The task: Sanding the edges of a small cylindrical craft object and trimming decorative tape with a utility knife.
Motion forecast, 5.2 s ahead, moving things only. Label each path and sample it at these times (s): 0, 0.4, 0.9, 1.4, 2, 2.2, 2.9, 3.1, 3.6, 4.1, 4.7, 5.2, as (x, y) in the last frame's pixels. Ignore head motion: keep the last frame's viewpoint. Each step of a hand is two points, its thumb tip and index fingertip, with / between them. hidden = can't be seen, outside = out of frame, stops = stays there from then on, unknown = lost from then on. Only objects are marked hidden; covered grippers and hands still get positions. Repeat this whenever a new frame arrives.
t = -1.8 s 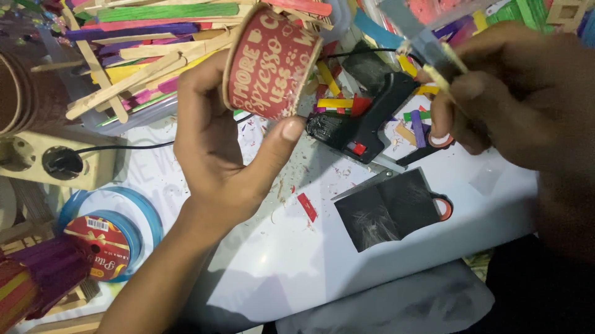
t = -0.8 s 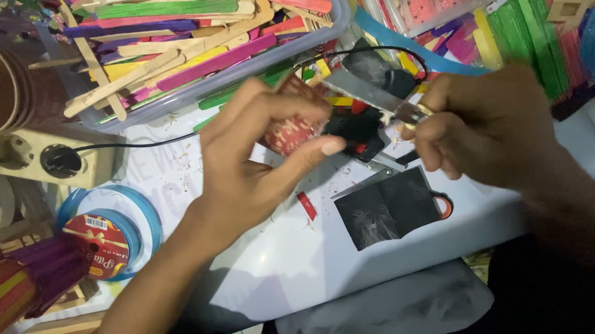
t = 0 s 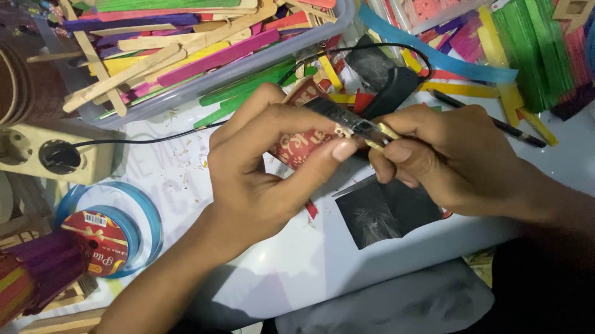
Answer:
red printed paper cup with wooden base: (304, 128) (279, 111) (265, 78) (311, 74) (337, 129) (324, 124) (314, 124) (322, 123) (305, 107) (343, 121) (307, 108) (366, 117)
yellow utility knife: (381, 135) (397, 124) (414, 93) (428, 75) (427, 83) (415, 101) (396, 116) (398, 113) (419, 112) (419, 110) (439, 90) (460, 87)
left hand: (348, 142)/(335, 126) (313, 114)/(308, 101) (255, 72)/(265, 32) (315, 132)/(306, 42) (366, 190)/(348, 72) (348, 156)/(334, 67) (335, 143)/(313, 70) (350, 160)/(313, 74) (332, 160)/(262, 66) (358, 172)/(337, 81) (298, 106)/(284, 57) (349, 177)/(343, 73)
right hand: (389, 143)/(380, 176) (411, 132)/(371, 129) (430, 105)/(394, 104) (438, 94)/(407, 85) (372, 136)/(389, 69) (364, 164)/(374, 79) (355, 174)/(359, 95) (365, 159)/(369, 98) (411, 122)/(413, 80) (379, 131)/(389, 103) (380, 125)/(396, 81) (423, 116)/(419, 95)

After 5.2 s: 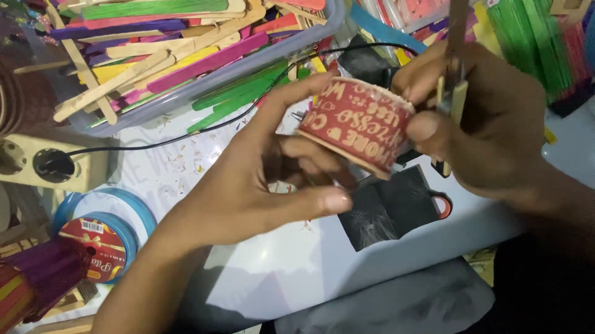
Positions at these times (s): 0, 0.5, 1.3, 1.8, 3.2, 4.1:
red printed paper cup with wooden base: (356, 125) (324, 169) (327, 178) (324, 185) (330, 136) (291, 92)
yellow utility knife: (451, 93) (418, 132) (408, 152) (403, 152) (416, 153) (403, 111)
left hand: (338, 188)/(332, 81) (303, 144)/(328, 111) (331, 159)/(333, 126) (348, 170)/(349, 140) (346, 163)/(341, 156) (318, 145)/(303, 125)
right hand: (414, 123)/(410, 100) (378, 153)/(380, 132) (364, 168)/(351, 136) (360, 185)/(357, 148) (356, 151)/(370, 142) (389, 123)/(370, 70)

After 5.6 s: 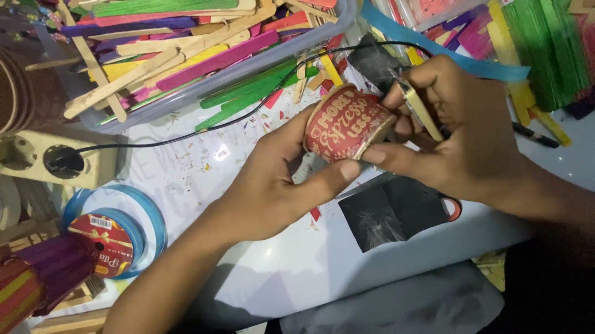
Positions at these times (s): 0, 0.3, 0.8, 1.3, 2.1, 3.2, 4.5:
red printed paper cup with wooden base: (348, 124) (345, 129) (347, 124) (345, 119) (269, 75) (343, 151) (520, 77)
yellow utility knife: (418, 109) (418, 112) (425, 116) (430, 111) (326, 216) (403, 201) (398, 186)
black sandpaper sheet: (392, 212) (392, 212) (392, 212) (392, 212) (392, 212) (392, 212) (410, 216)
left hand: (356, 165)/(365, 125) (363, 174)/(367, 125) (350, 162)/(347, 114) (353, 167)/(339, 80) (216, 98)/(219, 12) (380, 219)/(345, 80) (375, 189)/(362, 200)
right hand: (364, 152)/(397, 100) (366, 157)/(395, 104) (367, 149)/(403, 109) (381, 138)/(416, 106) (339, 227)/(331, 195) (396, 163)/(393, 112) (497, 59)/(511, 25)

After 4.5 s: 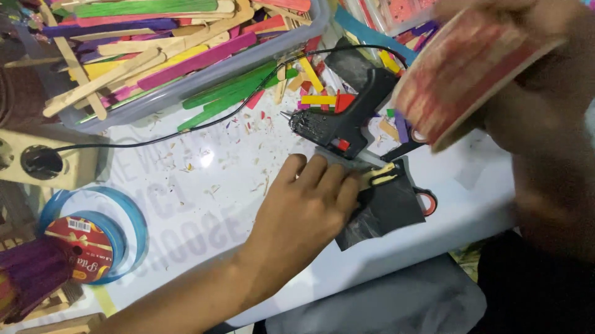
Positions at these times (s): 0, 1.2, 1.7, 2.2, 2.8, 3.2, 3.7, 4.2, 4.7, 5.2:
red printed paper cup with wooden base: (474, 74) (401, 161) (436, 98) (386, 128) (321, 167) (293, 176) (301, 174) (324, 169) (308, 174) (303, 171)
yellow utility knife: (372, 178) (233, 183) (246, 204) stops
black sandpaper sheet: (383, 206) (353, 221) (346, 220) (276, 164) (282, 152) (277, 149) (277, 149) (283, 153) (280, 149) (274, 150)
black hot glue gun: (349, 119) (343, 124) (374, 72) (381, 76) stops
left hand: (351, 182)/(339, 193) (309, 197)/(315, 195) (328, 234)/(312, 185) (254, 142)/(256, 136) (268, 178)/(272, 138) (272, 179)/(271, 131) (277, 182)/(269, 134) (277, 182)/(266, 134) (274, 177)/(266, 133) (273, 177)/(267, 136)
right hand: (454, 58)/(463, 28) (399, 149)/(393, 140) (420, 92)/(415, 68) unknown

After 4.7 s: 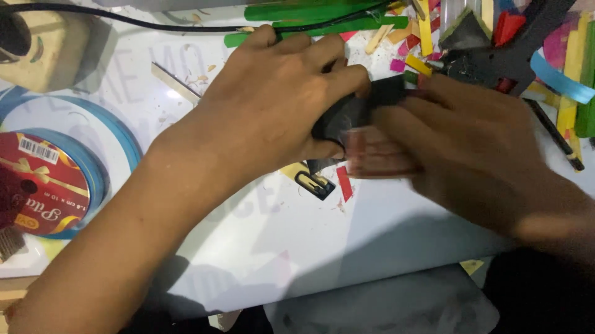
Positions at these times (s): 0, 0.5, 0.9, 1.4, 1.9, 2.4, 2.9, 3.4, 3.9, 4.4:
red printed paper cup with wooden base: (381, 153) (372, 148) (389, 155) (364, 143) (391, 156) (411, 157) (392, 160) (515, 145) (558, 150) (520, 162)
black sandpaper sheet: (353, 113) (346, 112) (350, 120) (344, 109) (350, 119) (355, 120) (351, 118) (380, 142) stops
left hand: (331, 146)/(347, 88) (332, 146)/(348, 92) (331, 153)/(347, 93) (331, 148)/(346, 93) (332, 152)/(343, 96) (332, 156)/(343, 96) (333, 154)/(345, 99) (461, 176)/(433, 127) (507, 144)/(461, 162) (497, 229)/(549, 101)
right hand: (415, 137)/(385, 125) (417, 144)/(384, 119) (413, 137)/(400, 137) (403, 131)/(374, 120) (421, 139)/(374, 114) (429, 140)/(377, 109) (419, 137)/(367, 113) (442, 148)/(437, 78) (474, 161)/(472, 65) (474, 123)/(496, 72)

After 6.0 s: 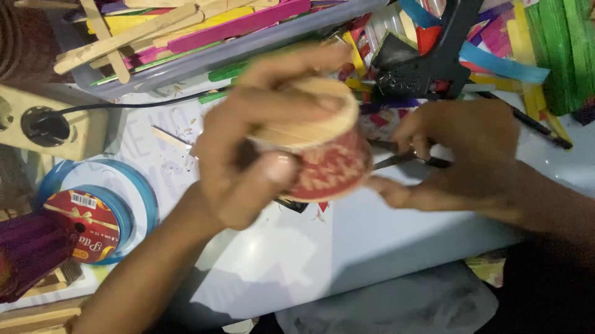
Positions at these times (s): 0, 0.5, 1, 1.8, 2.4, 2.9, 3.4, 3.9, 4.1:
red printed paper cup with wooden base: (311, 139) (220, 137) (134, 136) (370, 123) (365, 147) (381, 122) (315, 68) (339, 52) (339, 47)
yellow utility knife: (181, 143) (291, 186) (375, 184) (405, 58) (521, 43) (533, 39) (455, 65) (425, 95) (427, 99)
right hand: (367, 191)/(388, 156) (309, 212)/(300, 203) (394, 186)/(359, 145) (396, 166)/(408, 78) (401, 145)/(447, 129) (411, 133)/(459, 115) (450, 98)/(458, 44) (442, 118)/(405, 122) (451, 111)/(405, 124)

